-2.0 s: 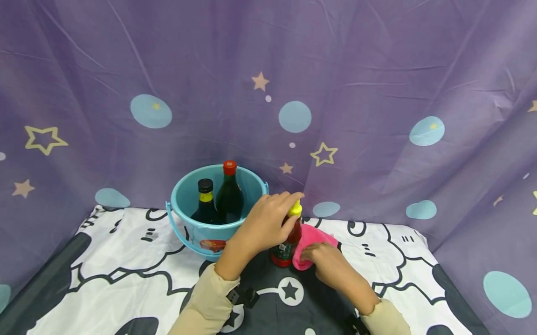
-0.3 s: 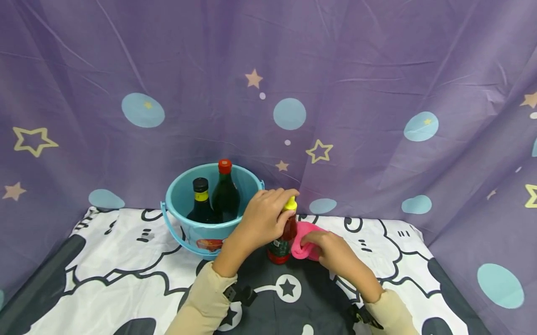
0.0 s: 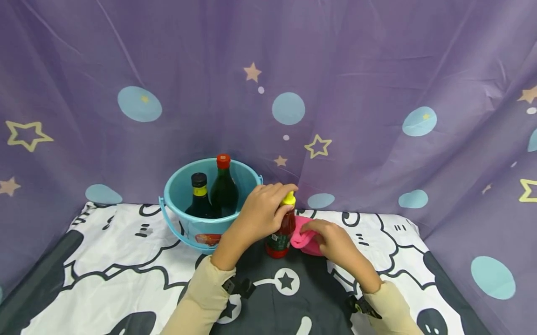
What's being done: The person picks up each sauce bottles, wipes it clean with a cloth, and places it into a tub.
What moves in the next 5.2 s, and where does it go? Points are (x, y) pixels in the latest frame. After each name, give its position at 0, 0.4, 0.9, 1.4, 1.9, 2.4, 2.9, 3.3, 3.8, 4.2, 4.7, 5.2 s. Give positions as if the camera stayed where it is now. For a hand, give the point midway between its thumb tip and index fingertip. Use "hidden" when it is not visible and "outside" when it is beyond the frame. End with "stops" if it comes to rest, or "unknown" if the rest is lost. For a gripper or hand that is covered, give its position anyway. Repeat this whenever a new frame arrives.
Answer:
pink cloth: (308, 235) (315, 224) (308, 211) (305, 217) (304, 217) (303, 219) (304, 223) (306, 230) (307, 234) stops
right hand: (305, 235) (314, 211) (302, 202) (293, 209) (299, 211) (303, 219) (305, 221) (307, 225) (305, 231) (299, 243) (296, 252) (298, 253)

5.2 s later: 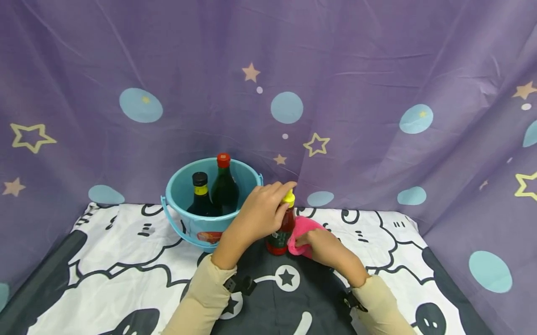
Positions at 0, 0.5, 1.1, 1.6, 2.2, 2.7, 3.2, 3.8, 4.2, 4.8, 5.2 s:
pink cloth: (305, 234) (315, 221) (300, 202) (295, 196) (296, 198) (298, 202) (302, 209) (303, 213) (303, 217) stops
right hand: (298, 250) (319, 208) (299, 207) (296, 212) (302, 214) (302, 215) (305, 219) (307, 221) (308, 224) stops

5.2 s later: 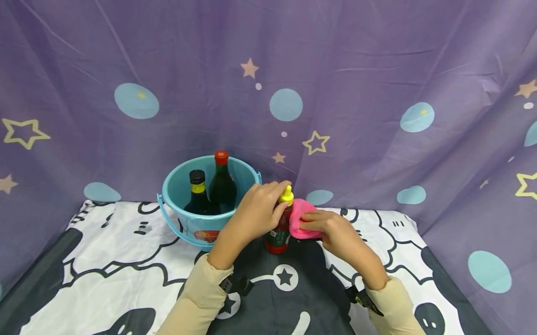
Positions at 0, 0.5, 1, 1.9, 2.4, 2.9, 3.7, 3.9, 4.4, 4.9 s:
pink cloth: (303, 219) (303, 217) (303, 215) (302, 229) (304, 231) (306, 217) (296, 203) (296, 203) (297, 204) (299, 207)
right hand: (306, 226) (304, 225) (302, 226) (297, 241) (298, 244) (316, 213) (296, 211) (291, 212) (299, 212) (299, 215)

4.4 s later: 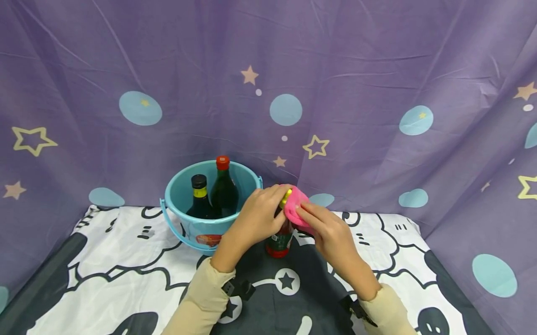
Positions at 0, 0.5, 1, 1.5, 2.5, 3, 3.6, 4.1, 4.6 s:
pink cloth: (298, 207) (300, 210) (301, 216) (304, 224) (305, 234) (305, 236) (304, 235) (311, 228) (316, 217)
right hand: (300, 215) (300, 218) (300, 223) (302, 230) (300, 246) (299, 252) (299, 244) (312, 219) (322, 209)

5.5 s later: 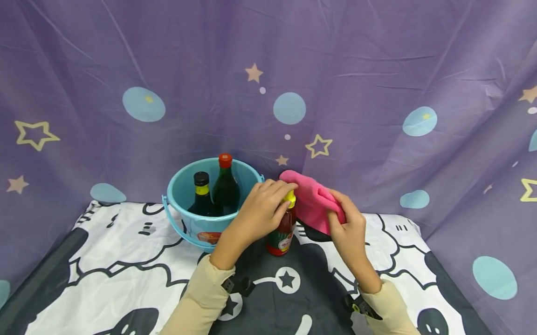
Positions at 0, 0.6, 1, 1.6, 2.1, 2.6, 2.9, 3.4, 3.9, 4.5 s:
pink cloth: (313, 200) (297, 198) (297, 198) (301, 202) (302, 206) (303, 211) (303, 214) (304, 220) (304, 230) (305, 230)
right hand: (320, 199) (292, 215) (298, 211) (299, 215) (300, 216) (301, 219) (301, 222) (304, 228) (302, 240) (299, 247)

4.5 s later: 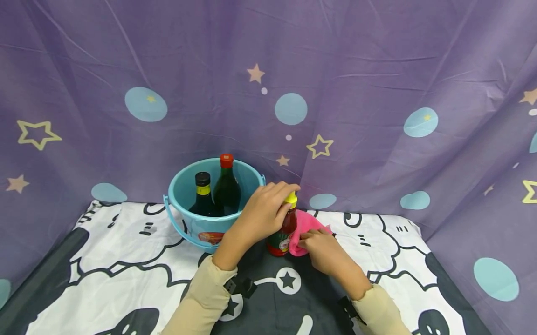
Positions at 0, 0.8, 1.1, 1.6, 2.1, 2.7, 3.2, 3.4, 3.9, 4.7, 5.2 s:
pink cloth: (306, 231) (312, 231) (314, 204) (296, 202) (297, 199) (298, 207) (299, 210) (300, 212) (302, 217) (304, 224) (303, 227)
right hand: (300, 248) (313, 219) (327, 204) (292, 214) (295, 212) (297, 215) (297, 217) (299, 218) (301, 221) (302, 228) (300, 236)

